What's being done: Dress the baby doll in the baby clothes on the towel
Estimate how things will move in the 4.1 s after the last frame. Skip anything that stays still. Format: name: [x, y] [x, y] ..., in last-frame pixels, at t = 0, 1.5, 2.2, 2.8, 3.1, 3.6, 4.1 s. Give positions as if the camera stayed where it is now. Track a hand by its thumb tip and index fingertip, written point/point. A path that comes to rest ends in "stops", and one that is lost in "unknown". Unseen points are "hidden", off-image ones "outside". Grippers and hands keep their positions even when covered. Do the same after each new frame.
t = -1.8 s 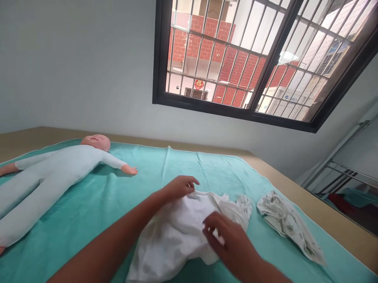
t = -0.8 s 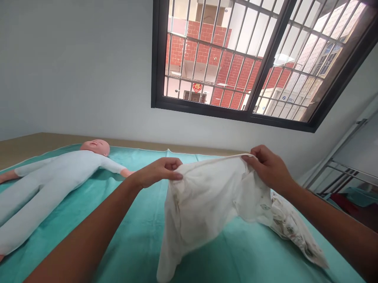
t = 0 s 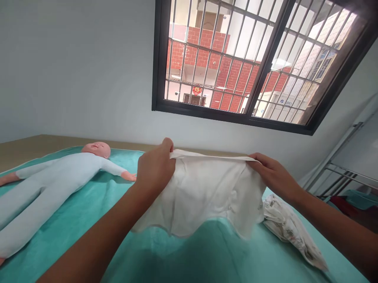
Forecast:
white long-sleeved baby shirt: [207, 193] [187, 214] [191, 208] [193, 206] [194, 205] [198, 207] [193, 215]
left hand: [169, 158]/[170, 153] [163, 173]/[163, 172] [181, 228]/[182, 218] [167, 222]/[173, 218] [163, 223]/[170, 225] [177, 233]/[171, 243] [141, 193]/[134, 200]
right hand: [250, 160]/[245, 164] [204, 177]/[206, 180] [228, 192]/[228, 192] [225, 205]/[225, 205] [222, 228]/[217, 221] [233, 221]/[232, 226] [233, 189]/[232, 187]

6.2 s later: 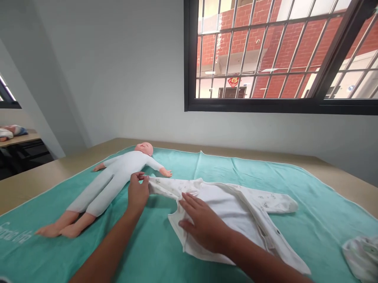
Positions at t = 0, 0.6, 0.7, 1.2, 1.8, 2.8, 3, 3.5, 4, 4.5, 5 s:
white long-sleeved baby shirt: [227, 216] [229, 222] [228, 224] [221, 224] [224, 225] [222, 227] [222, 230] [221, 227] [218, 226] [223, 225] [225, 222]
left hand: [147, 175]/[145, 173] [174, 195]/[175, 187] [174, 196]/[175, 186] [188, 218]/[174, 216] [181, 233]/[180, 223] [178, 195]/[179, 188] [186, 197]/[185, 198] [203, 225]/[204, 217] [180, 207]/[187, 200] [195, 209]/[198, 209] [198, 210]/[198, 216]
right hand: [183, 221]/[180, 200] [177, 231]/[174, 207] [180, 225]/[177, 206] [203, 194]/[196, 196] [193, 204]/[189, 198] [206, 192]/[200, 189] [205, 194]/[196, 188] [203, 193]/[200, 197] [193, 184]/[191, 188] [223, 191]/[220, 188] [245, 187]/[245, 190]

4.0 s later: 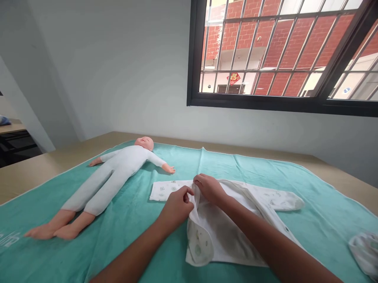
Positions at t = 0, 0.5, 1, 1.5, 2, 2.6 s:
white long-sleeved baby shirt: [227, 224] [233, 223] [234, 220] [228, 221] [239, 220] [239, 215]
left hand: [187, 205]/[194, 198] [205, 208]/[207, 208] [207, 209]/[207, 215] [193, 213]/[209, 214] [227, 269]/[226, 256] [228, 252]/[225, 256]
right hand: [199, 181]/[196, 185] [231, 188]/[227, 185] [251, 184]/[251, 187] [243, 213]/[233, 200] [291, 272]/[277, 262] [299, 259]/[287, 253]

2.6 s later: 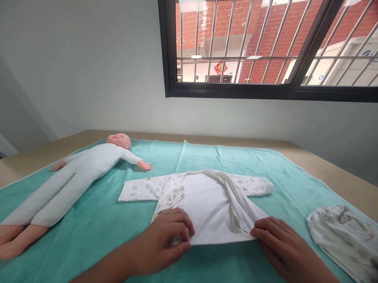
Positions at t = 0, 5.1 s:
white long-sleeved baby shirt: [208, 207] [199, 218]
left hand: [190, 247]/[186, 251] [160, 187]/[153, 202]

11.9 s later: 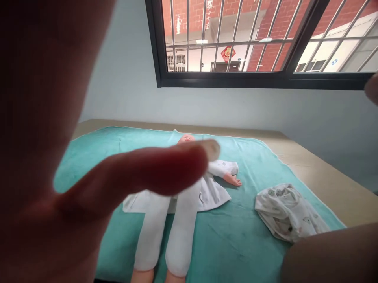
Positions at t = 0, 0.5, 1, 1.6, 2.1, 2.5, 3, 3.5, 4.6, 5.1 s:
white long-sleeved baby shirt: [207, 193] [207, 193] [207, 193] [158, 190] [156, 193] [149, 190] [148, 191] [147, 187] [157, 163] [155, 165]
baby doll with white cloth body: [180, 189] [180, 189] [180, 189] [182, 175] [181, 176] [184, 174] [184, 174] [181, 173] [167, 179] [168, 177]

